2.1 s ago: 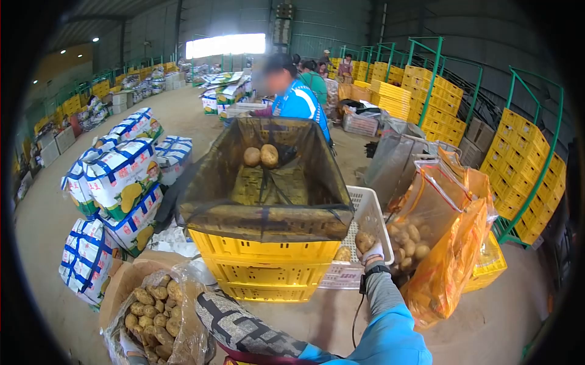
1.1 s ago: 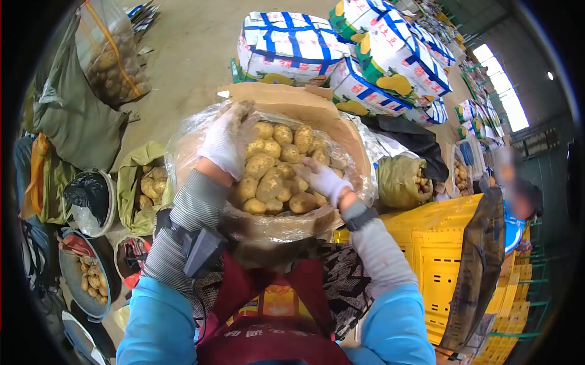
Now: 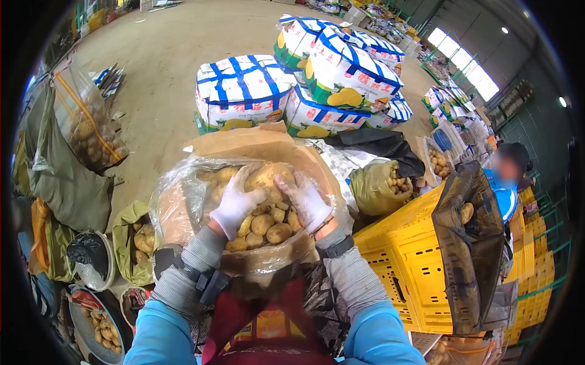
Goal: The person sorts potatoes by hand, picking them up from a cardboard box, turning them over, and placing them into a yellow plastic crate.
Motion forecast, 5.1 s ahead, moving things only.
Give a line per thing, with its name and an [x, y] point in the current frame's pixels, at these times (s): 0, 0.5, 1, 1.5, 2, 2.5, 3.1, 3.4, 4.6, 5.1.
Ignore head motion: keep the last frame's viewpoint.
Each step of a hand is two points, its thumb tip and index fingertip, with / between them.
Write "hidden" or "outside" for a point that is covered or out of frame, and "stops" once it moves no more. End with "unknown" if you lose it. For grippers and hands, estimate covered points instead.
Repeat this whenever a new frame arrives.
large muddy potato: [271, 180] [273, 189] [273, 188] [275, 189] [274, 190] [268, 184] [271, 183] [271, 186] [273, 182] [266, 191]
left hand: [261, 186]/[258, 168] [255, 183]/[264, 171] [250, 179]/[257, 169] [261, 193]/[262, 172] [254, 186]/[263, 177] [254, 189]/[261, 162] [251, 189]/[255, 167] [249, 190]/[255, 169] [252, 185]/[253, 164] [258, 200]/[260, 170]
right hand: [276, 182]/[279, 169] [286, 178]/[287, 170] [281, 180]/[285, 171] [269, 185]/[279, 174] [268, 192]/[281, 172] [282, 193]/[291, 171] [277, 184]/[285, 165] [274, 189]/[282, 169] [279, 182]/[288, 164] [262, 205]/[271, 166]

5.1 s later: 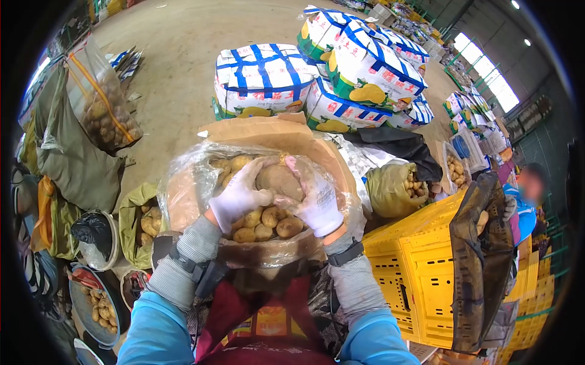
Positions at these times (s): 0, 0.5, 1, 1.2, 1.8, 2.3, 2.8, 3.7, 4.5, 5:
large muddy potato: [280, 183] [284, 183] [284, 177] [327, 174] [446, 352] hidden hidden hidden hidden hidden
smooth yellow potato: hidden hidden hidden hidden hidden hidden hidden [232, 212] [300, 186] [303, 188]
left hand: [271, 193]/[275, 160] [257, 172]/[271, 161] [266, 192]/[275, 159] [262, 160]/[271, 138] [261, 170]/[269, 158] [249, 159]/[258, 144] [185, 136]/[199, 123] [185, 132]/[201, 122] [285, 174]/[309, 183] [305, 196]/[297, 165]
right hand: [274, 199]/[288, 158] [280, 194]/[298, 156] [299, 176]/[298, 162] [357, 176]/[352, 162] [450, 364]/[449, 356] [503, 327]/[502, 338] [280, 185]/[280, 179] [230, 213]/[240, 195] [314, 179]/[313, 166] [321, 172]/[311, 175]

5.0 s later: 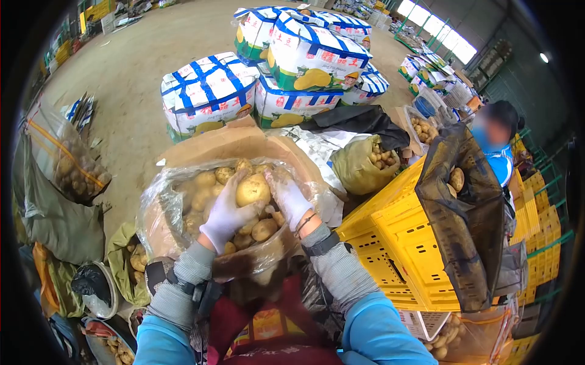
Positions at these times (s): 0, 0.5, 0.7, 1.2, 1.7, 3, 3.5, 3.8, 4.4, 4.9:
smooth yellow potato: [253, 191] [238, 195] [247, 190] [241, 186] [254, 185] hidden hidden hidden hidden hidden
oval dirt-patched potato: hidden hidden hidden hidden hidden hidden [234, 187] [229, 168] [235, 183] [236, 188]
left hand: [256, 198]/[242, 171] [226, 179]/[241, 177] [236, 188]/[245, 176] [212, 173]/[224, 187] [239, 196]/[239, 181] [166, 167]/[178, 158] [155, 167]/[165, 158] [189, 175]/[193, 166] [228, 196]/[226, 169] [230, 195]/[232, 174]
right hand: [265, 171]/[260, 175] [236, 197]/[242, 172] [246, 189]/[243, 176] [245, 186]/[242, 172] [252, 204]/[263, 171] [249, 176]/[248, 171] [232, 190]/[234, 176] [232, 180]/[232, 155] [236, 201]/[236, 163] [243, 204]/[234, 167]

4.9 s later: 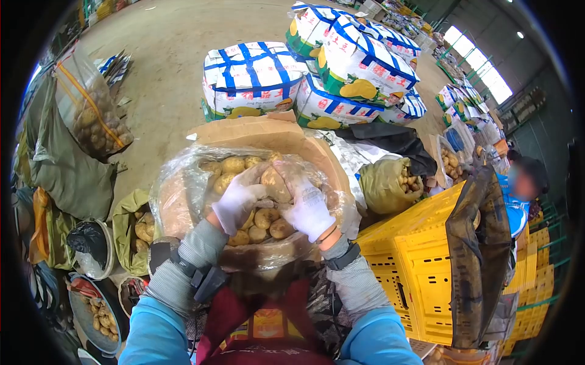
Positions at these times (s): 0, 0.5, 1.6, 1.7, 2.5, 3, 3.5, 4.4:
oval dirt-patched potato: [276, 183] [280, 189] [274, 193] [272, 194] [273, 191] [273, 192] [275, 178] [261, 185]
left hand: [269, 189]/[273, 167] [268, 192]/[276, 173] [275, 201]/[275, 170] [274, 202]/[271, 169] [260, 195]/[266, 169] [271, 196]/[276, 167] [262, 182]/[264, 158] [266, 197]/[258, 169]
right hand: [280, 201]/[281, 161] [279, 210]/[282, 167] [284, 211]/[284, 174] [283, 211]/[280, 172] [270, 204]/[275, 165] [269, 203]/[276, 164] [307, 164]/[299, 156] [256, 195]/[270, 164]

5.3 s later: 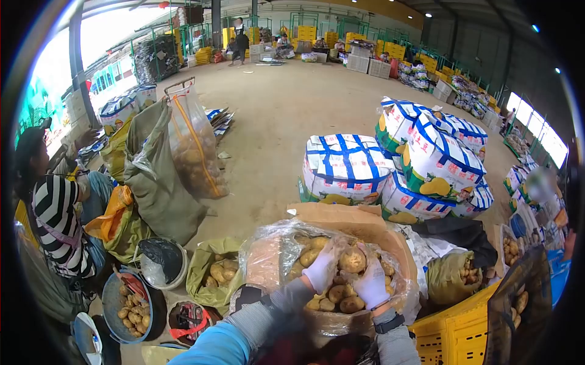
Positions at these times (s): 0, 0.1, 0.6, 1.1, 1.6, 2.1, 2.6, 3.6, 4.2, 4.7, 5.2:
oval dirt-patched potato: [352, 260] [353, 262] [353, 260] [350, 262] [366, 253] [364, 254] [364, 256] [358, 245] stops
left hand: [345, 247]/[350, 242] [354, 253]/[351, 245] [348, 246]/[352, 245] [352, 253]/[353, 248] [351, 259]/[357, 246] [358, 263]/[359, 245] [362, 263]/[363, 247] [354, 250]/[358, 239] stops
right hand: [342, 273]/[361, 246] [342, 274]/[360, 249] [343, 273]/[362, 247] [343, 275]/[357, 249] [360, 259]/[377, 240] [381, 253]/[374, 252] [381, 254]/[375, 253] [384, 255]/[383, 256] [378, 260]/[378, 260] [370, 263]/[369, 261] [373, 258]/[371, 256]

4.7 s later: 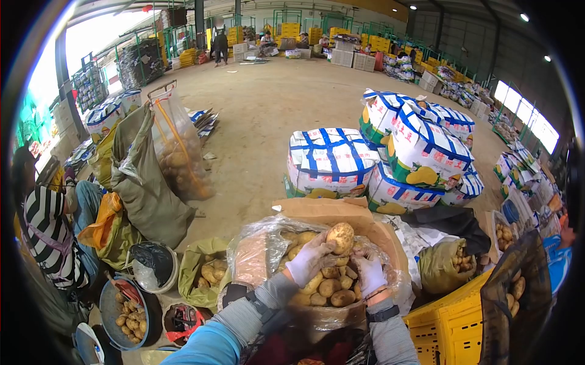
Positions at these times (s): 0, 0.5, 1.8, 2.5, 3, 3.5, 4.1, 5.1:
oval dirt-patched potato: [340, 238] [340, 238] [362, 243] hidden hidden hidden hidden hidden
oblong yellow-brown potato: hidden hidden hidden hidden hidden [327, 268] [343, 242] [358, 252]
left hand: [335, 243]/[339, 231] [335, 244]/[340, 233] [335, 245]/[339, 242] [328, 247]/[334, 249] [328, 244]/[331, 241] [295, 222]/[304, 214] [342, 255]/[336, 230] [347, 250]/[361, 258]
right hand: [355, 255]/[354, 254] [358, 250]/[355, 248] [350, 251]/[371, 225] unknown

